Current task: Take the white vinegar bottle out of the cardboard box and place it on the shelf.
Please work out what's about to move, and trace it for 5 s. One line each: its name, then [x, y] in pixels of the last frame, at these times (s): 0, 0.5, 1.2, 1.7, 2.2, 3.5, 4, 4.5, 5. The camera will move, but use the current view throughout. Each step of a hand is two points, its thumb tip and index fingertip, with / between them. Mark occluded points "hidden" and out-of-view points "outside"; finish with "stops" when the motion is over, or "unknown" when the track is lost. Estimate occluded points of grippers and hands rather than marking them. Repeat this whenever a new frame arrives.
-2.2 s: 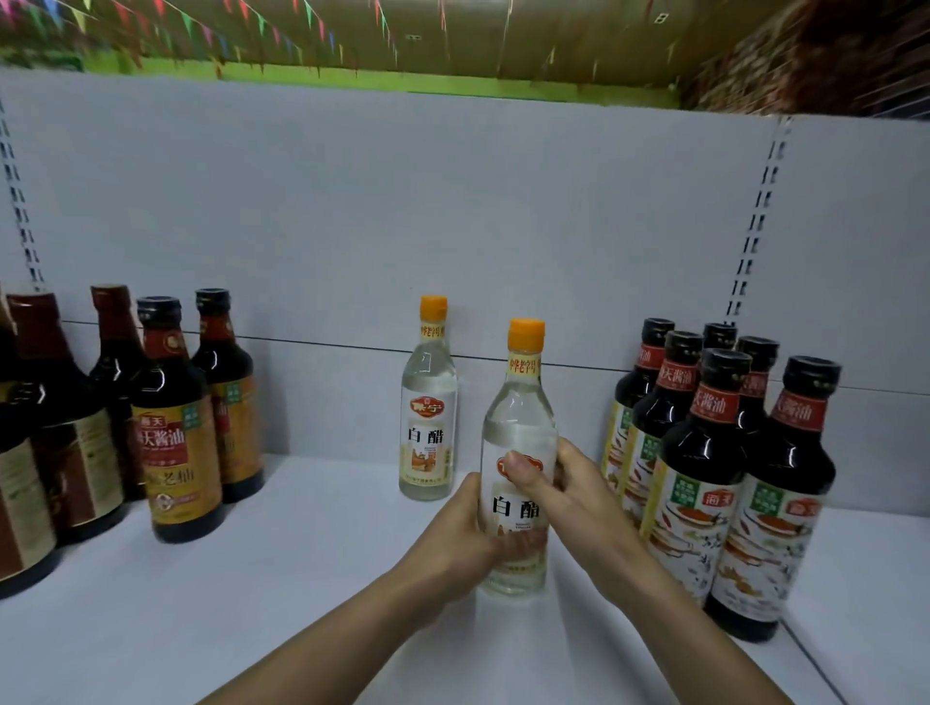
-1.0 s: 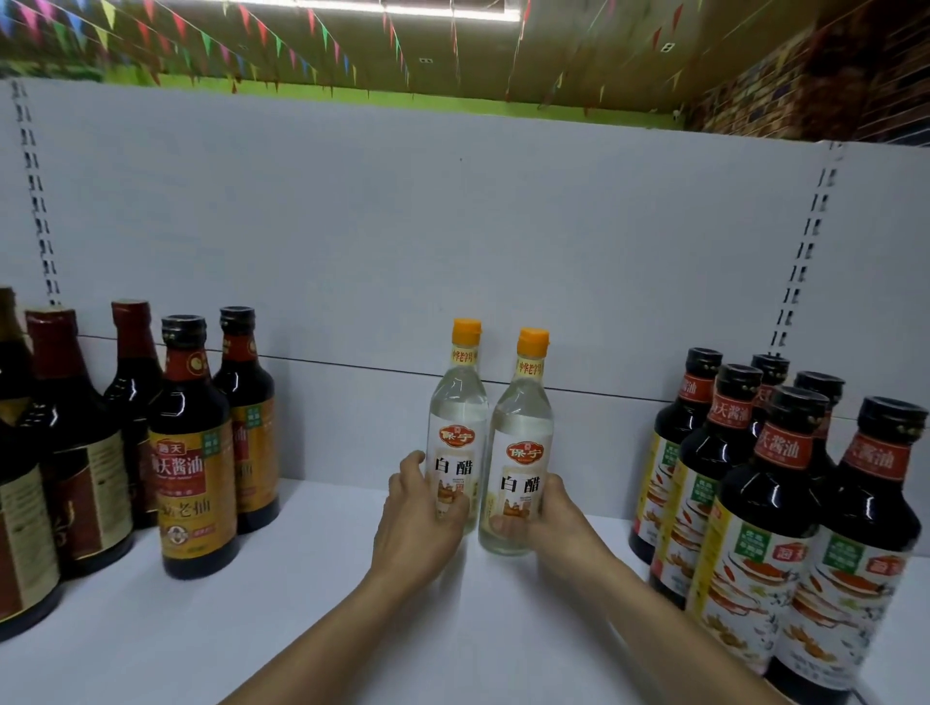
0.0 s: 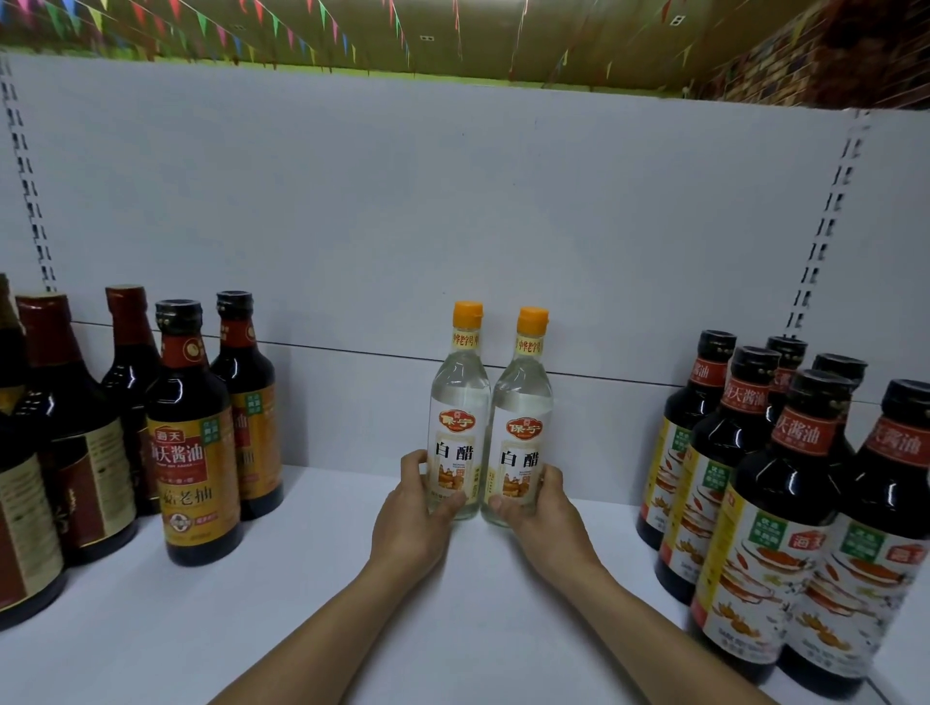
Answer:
left hand: [461, 486]/[431, 450] [465, 491]/[431, 451] [467, 524]/[416, 483] outside unknown
right hand: [492, 497]/[521, 469] [487, 499]/[522, 470] [467, 517]/[467, 486] outside unknown

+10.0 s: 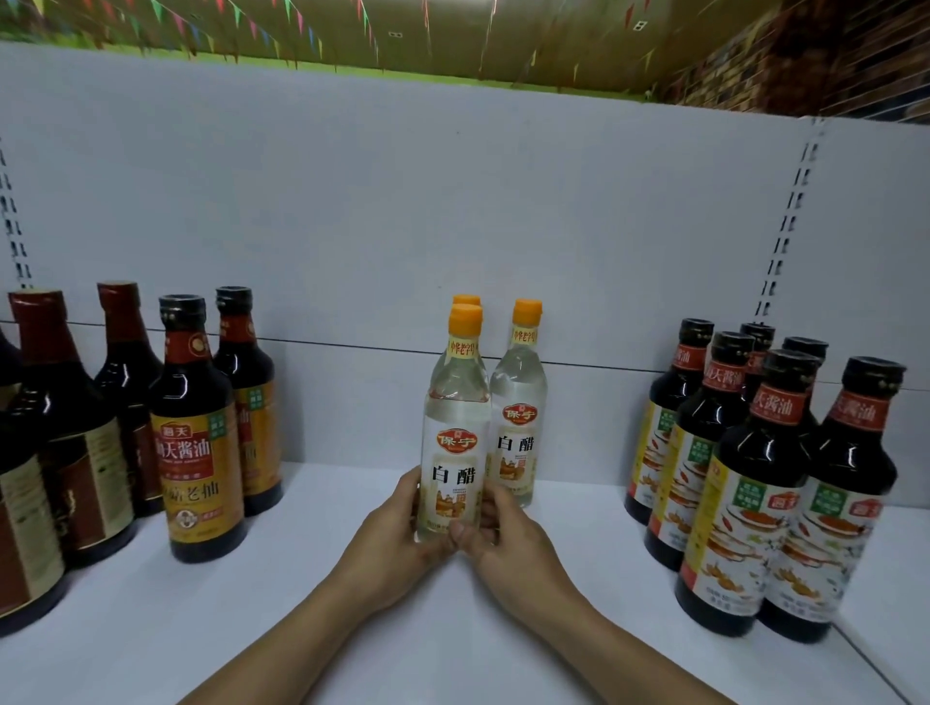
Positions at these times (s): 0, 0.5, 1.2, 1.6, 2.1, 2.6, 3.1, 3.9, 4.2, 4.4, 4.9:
left hand: [466, 532]/[447, 468] [452, 531]/[436, 454] [463, 533]/[434, 452] [447, 528]/[388, 464] outside unknown
right hand: [455, 521]/[465, 481] [455, 524]/[463, 485] [457, 515]/[484, 497] [471, 510]/[479, 484] outside unknown

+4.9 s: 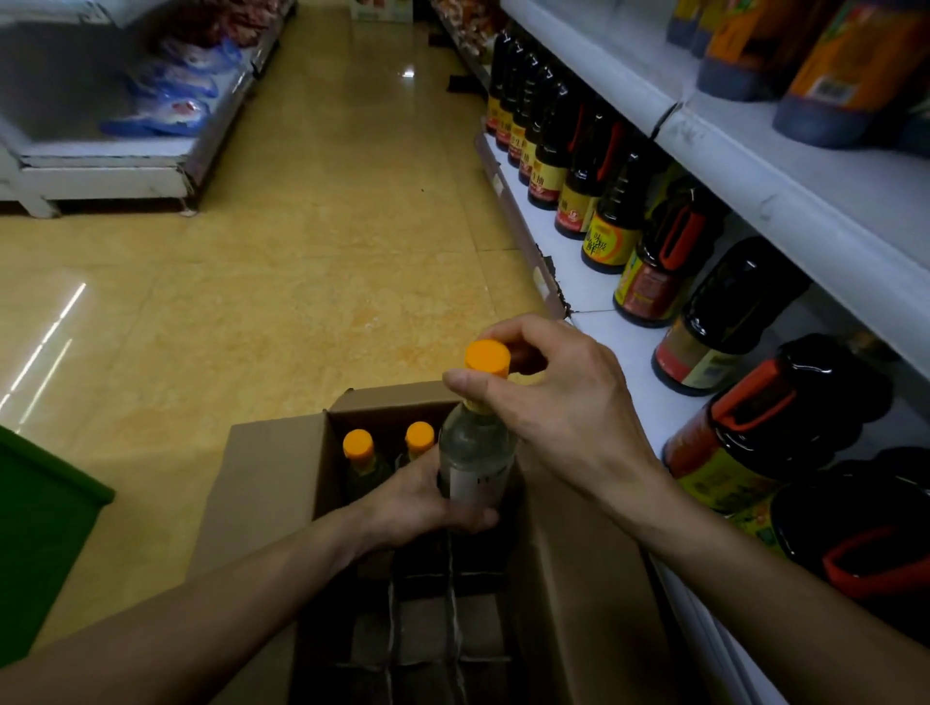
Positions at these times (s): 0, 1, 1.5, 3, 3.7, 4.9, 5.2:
white vinegar bottle with orange cap: [477, 440] [489, 378] [498, 379] outside hidden hidden hidden
left hand: [505, 518]/[494, 446] [527, 453]/[505, 394] [506, 512]/[523, 445] [547, 189]/[479, 119] unknown
right hand: [453, 375]/[474, 351] [489, 330]/[500, 300] [473, 372]/[477, 314] outside unknown

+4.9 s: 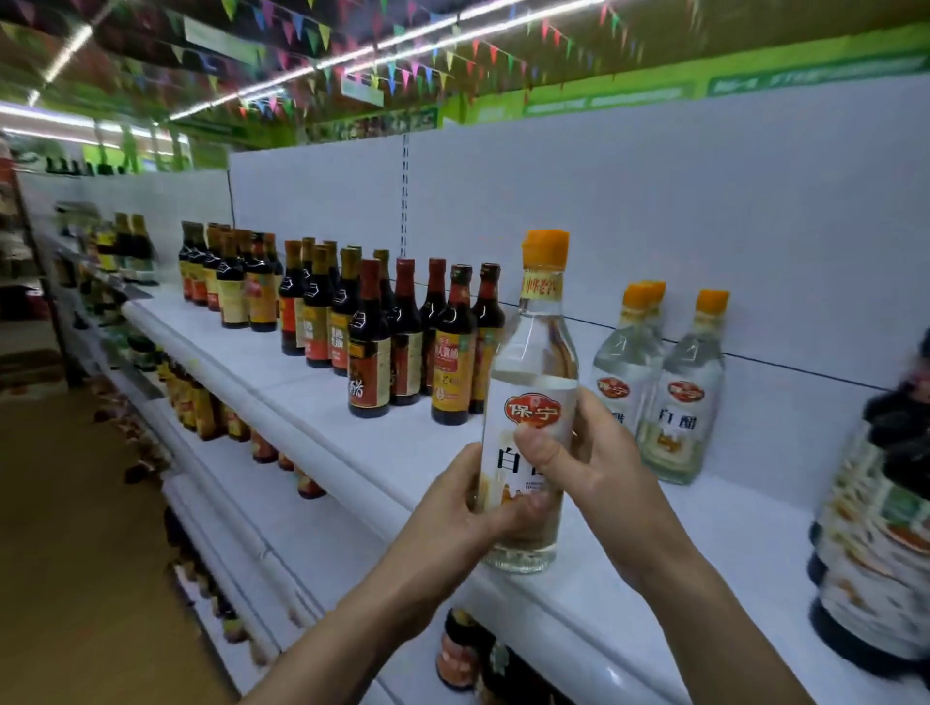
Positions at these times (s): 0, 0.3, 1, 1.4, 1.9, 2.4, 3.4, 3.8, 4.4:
white vinegar bottle with orange cap: [622, 375] [622, 375] [622, 375] [622, 375] [622, 375] [622, 375] [598, 364] [600, 367] [607, 376]
white vinegar bottle with orange cap: [529, 407] [592, 395] [643, 416] [653, 421] [657, 411] [661, 413] [668, 412] [672, 408] [681, 405]
left hand: [552, 490]/[529, 446] [604, 476]/[594, 434] [646, 491]/[661, 447] [655, 495]/[669, 450] [660, 481]/[673, 434] [653, 491]/[665, 442] [620, 456]/[594, 431] [619, 449]/[601, 413] [614, 450]/[602, 418]
right hand: [518, 429]/[522, 400] [577, 415]/[588, 387] [628, 432]/[654, 408] [636, 438]/[664, 415] [630, 440]/[668, 406] [625, 455]/[663, 427] [630, 467]/[670, 445] [624, 476]/[670, 452] [630, 467]/[678, 454]

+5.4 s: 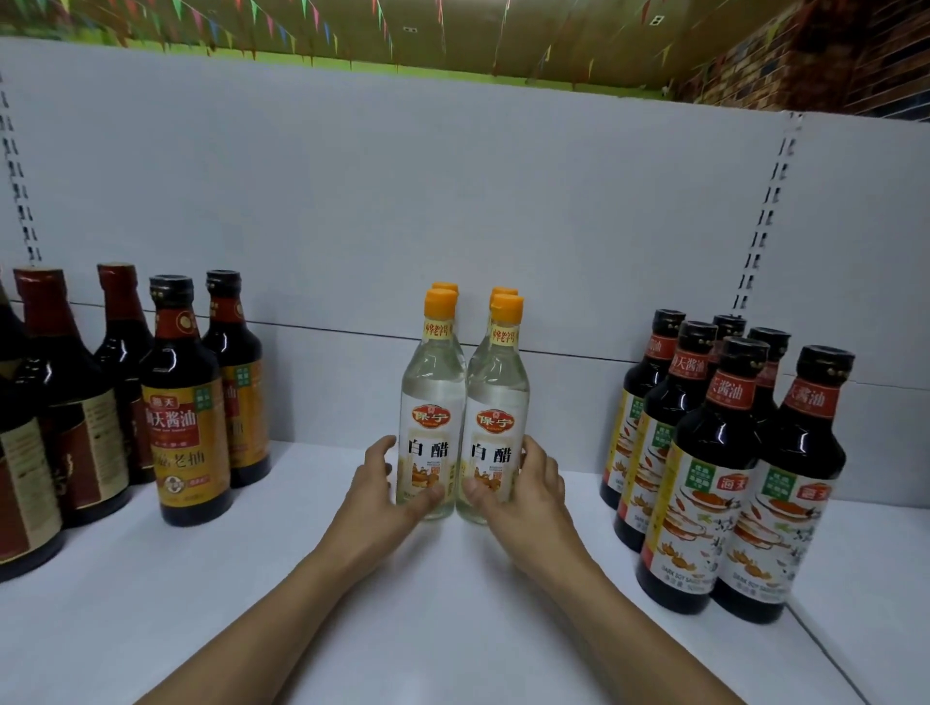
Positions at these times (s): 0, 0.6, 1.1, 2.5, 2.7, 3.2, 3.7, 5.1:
white vinegar bottle with orange cap: [432, 410] [437, 439] [437, 439] hidden hidden hidden hidden hidden
left hand: [444, 485]/[401, 435] [402, 512]/[347, 455] outside outside outside outside outside outside
right hand: [464, 478]/[509, 434] [430, 487]/[433, 439] outside outside outside outside outside outside

